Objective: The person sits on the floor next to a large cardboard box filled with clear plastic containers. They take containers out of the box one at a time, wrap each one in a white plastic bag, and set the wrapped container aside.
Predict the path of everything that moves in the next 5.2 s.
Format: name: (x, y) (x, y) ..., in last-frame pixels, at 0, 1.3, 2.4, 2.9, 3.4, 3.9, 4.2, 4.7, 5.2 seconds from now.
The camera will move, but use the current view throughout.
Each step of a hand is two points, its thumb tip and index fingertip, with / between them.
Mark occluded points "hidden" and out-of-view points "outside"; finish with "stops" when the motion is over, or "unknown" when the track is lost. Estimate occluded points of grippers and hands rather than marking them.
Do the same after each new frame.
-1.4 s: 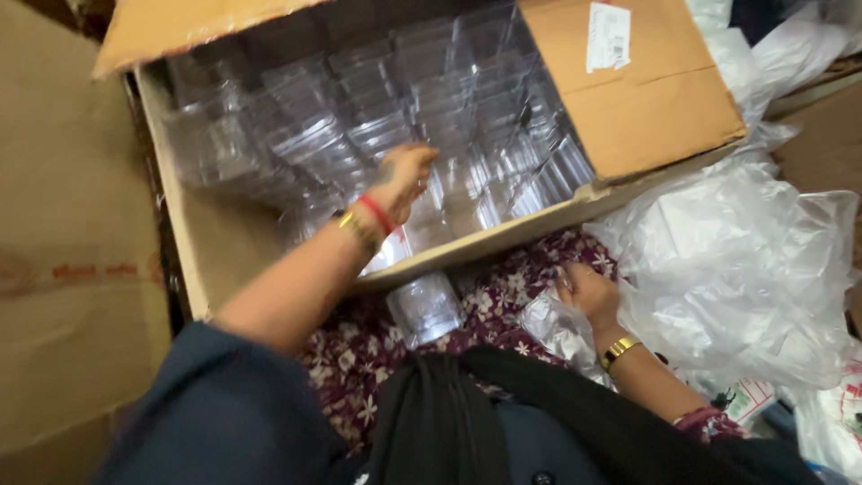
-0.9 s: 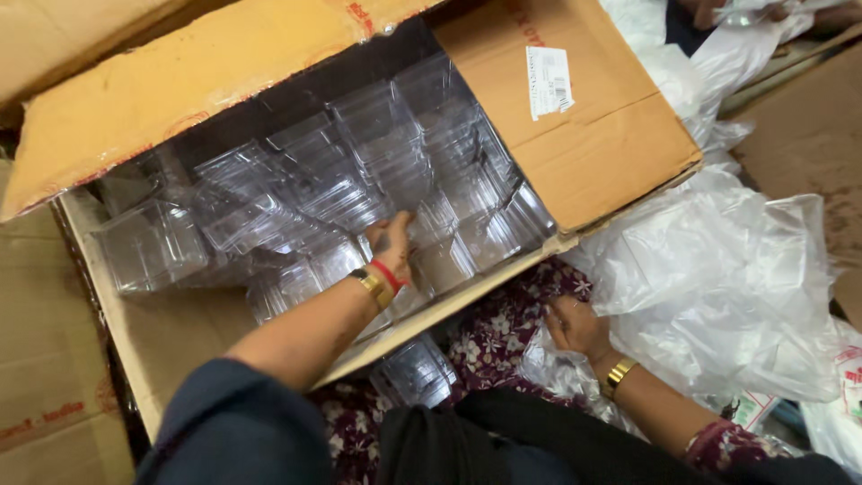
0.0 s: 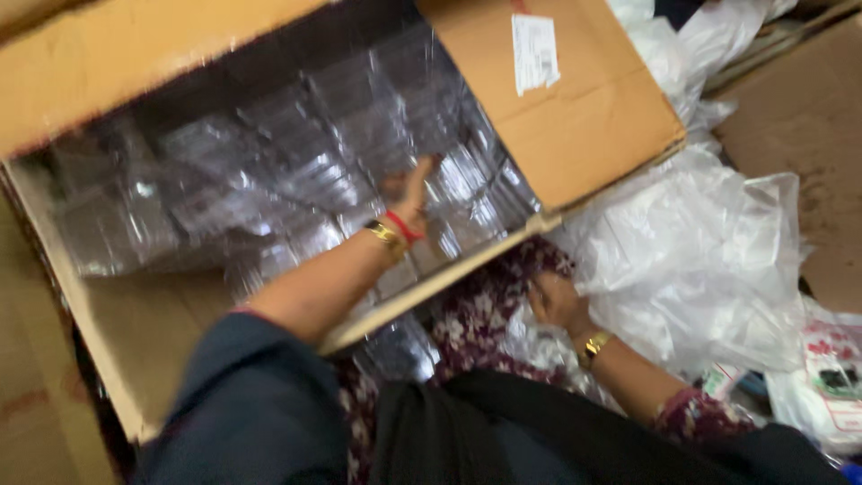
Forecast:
stack of clear plastic containers: (400, 353) (400, 353) (414, 374) (389, 352) stops
thin translucent plastic bag: (539, 344) (509, 350) (547, 338) (543, 455) (536, 477) (515, 473) (490, 453) (456, 430) (442, 396)
left hand: (436, 154)/(421, 160) (367, 352)/(353, 324) (430, 416)/(403, 362) (554, 481)/(496, 355) (504, 424)/(500, 411) (413, 426)/(430, 430) (349, 448)/(340, 439) (348, 365)/(343, 351) (364, 351)/(369, 340)
right hand: (533, 290)/(534, 282) (491, 323)/(470, 290) (529, 292)/(532, 279) (519, 367)/(524, 351) (554, 402)/(529, 374) (548, 403)/(535, 424) (466, 381)/(477, 374) (456, 357)/(435, 333) (448, 329)/(440, 321)

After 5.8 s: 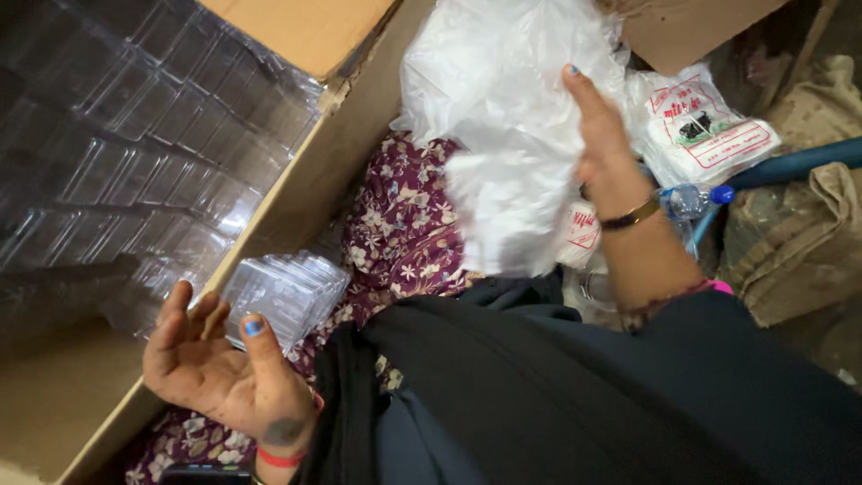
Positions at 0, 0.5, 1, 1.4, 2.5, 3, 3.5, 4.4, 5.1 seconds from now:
thin translucent plastic bag: hidden (384, 276) (359, 311) (332, 298) (329, 316) (631, 126) (578, 119) (614, 55) hidden
left hand: (254, 313)/(172, 314) (368, 260)/(348, 242) (312, 300)/(322, 297) (254, 355)/(251, 349) (228, 316)/(232, 317) (261, 309)/(197, 312) (276, 312)/(207, 319) (250, 342)/(169, 365) (341, 236)/(345, 237)
right hand: (566, 74)/(543, 79) (372, 225)/(345, 228) (347, 252)/(350, 267) (333, 251)/(341, 241) (349, 290)/(327, 260) (651, 62)/(683, 47) (575, 83)/(590, 67) (481, 22)/outside (370, 163)/(327, 174)

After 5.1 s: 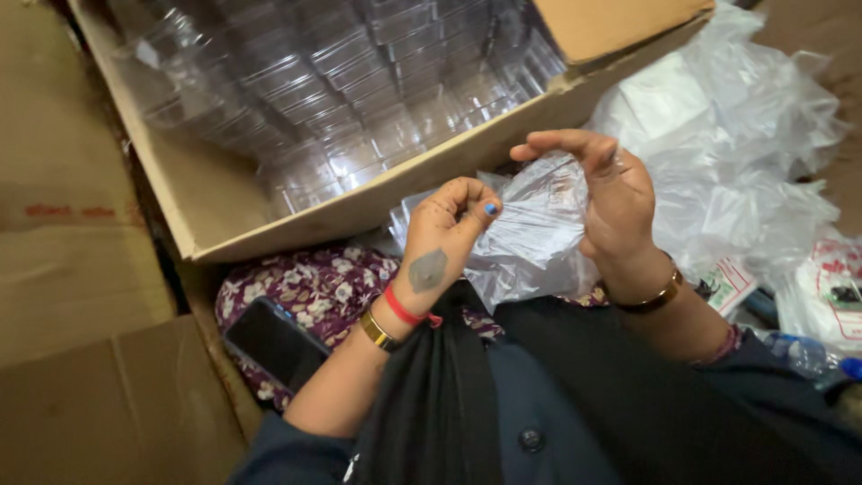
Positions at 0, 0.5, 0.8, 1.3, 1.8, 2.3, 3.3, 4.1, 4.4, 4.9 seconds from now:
thin translucent plastic bag: (532, 232) (494, 251) (482, 241) (466, 248) (448, 261) (679, 221) hidden hidden hidden hidden
thin translucent plastic bag: hidden hidden hidden hidden hidden hidden (516, 233) (486, 261) (479, 248) (455, 241)
left hand: (499, 199)/(498, 202) (405, 196)/(419, 205) (409, 232)/(401, 222) (408, 226)/(407, 209) (390, 215)/(393, 209) (387, 229)/(366, 210) (501, 241)/(500, 233) (448, 229)/(448, 237) (418, 227)/(429, 230) (403, 222)/(396, 213)
right hand: (594, 145)/(537, 140) (504, 220)/(502, 233) (482, 205)/(494, 203) (470, 214)/(466, 206) (466, 250)/(465, 226) (774, 195)/(776, 189) (530, 166)/(500, 158) (475, 215)/(473, 215) (494, 214)/(475, 234) (464, 190)/(469, 181)

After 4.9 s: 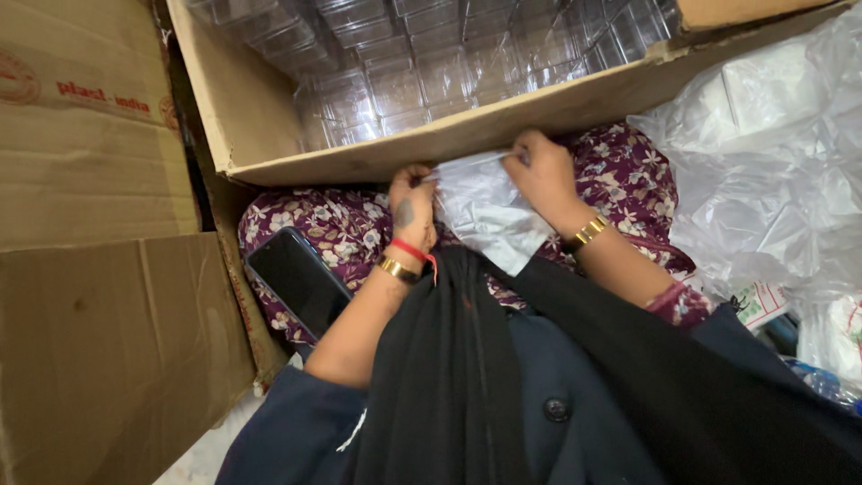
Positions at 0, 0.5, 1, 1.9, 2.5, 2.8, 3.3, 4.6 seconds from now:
thin translucent plastic bag: (488, 209) (493, 225) (461, 227) hidden hidden hidden hidden hidden
thin translucent plastic bag: hidden hidden hidden (597, 225) (506, 214) (490, 241) (472, 208) outside
left hand: (437, 178)/(431, 167) (446, 183)/(445, 169) (437, 170)/(434, 162) (563, 218)/(558, 152) (505, 215)/(505, 197) (434, 212)/(460, 212) (435, 191)/(430, 180) (426, 185)/(409, 162)
right hand: (510, 157)/(517, 148) (507, 183)/(503, 174) (496, 232)/(493, 212) (641, 182)/(618, 159) (537, 196)/(537, 207) (538, 228)/(536, 234) (506, 172)/(509, 161) (828, 173)/outside

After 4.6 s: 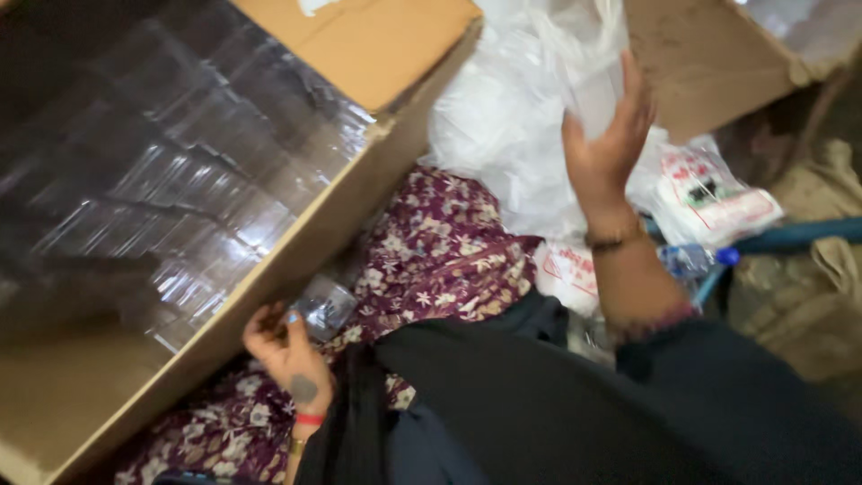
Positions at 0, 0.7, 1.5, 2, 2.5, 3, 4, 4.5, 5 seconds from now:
white plastic bag: hidden hidden hidden hidden hidden (611, 247) (527, 233) (484, 254) (465, 250)
red-printed packet of milk bags: (568, 276) (568, 276) (586, 250) (589, 246) (595, 247) (583, 273) (554, 278) (622, 254) (687, 231)
left hand: (294, 315)/(266, 306) (251, 340)/(210, 338) (268, 345)/(226, 341) (277, 348)/(236, 341) (286, 341)/(246, 332) (312, 312)/(284, 299) (425, 240)/(487, 221) (421, 270)/(420, 274) (418, 269)/(408, 268)
right hand: (569, 119)/(623, 69) (548, 300)/(549, 278) (564, 278)/(561, 270) (560, 265)/(560, 266) (545, 266)/(545, 261) (639, 249)/(638, 229) (610, 177)/(605, 189) (532, 283)/(598, 243) (724, 258)/(721, 231)

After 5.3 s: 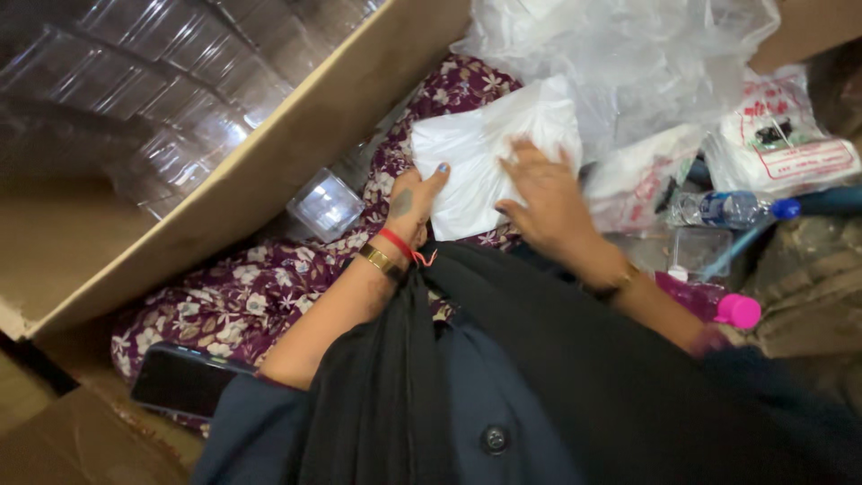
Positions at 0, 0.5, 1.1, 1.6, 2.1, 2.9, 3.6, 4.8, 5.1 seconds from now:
white plastic bag: (492, 155) (508, 153) (477, 137) (397, 186) (387, 205) (416, 194) (404, 188) (499, 210) (585, 175)
left hand: (447, 167)/(453, 170) (441, 151)/(446, 150) (437, 149)/(437, 132) (367, 164)/(372, 168) (338, 181)/(341, 176) (334, 189)/(325, 184) (336, 186)/(328, 171) (426, 170)/(453, 202) (380, 149)/(406, 142)
right hand: (497, 205)/(503, 159) (460, 185)/(470, 129) (476, 166)/(497, 36) (401, 126)/(384, 127) (367, 125)/(366, 137) (389, 169)/(388, 162) (388, 146)/(371, 140) (505, 222)/(484, 188) (608, 128)/(605, 84)

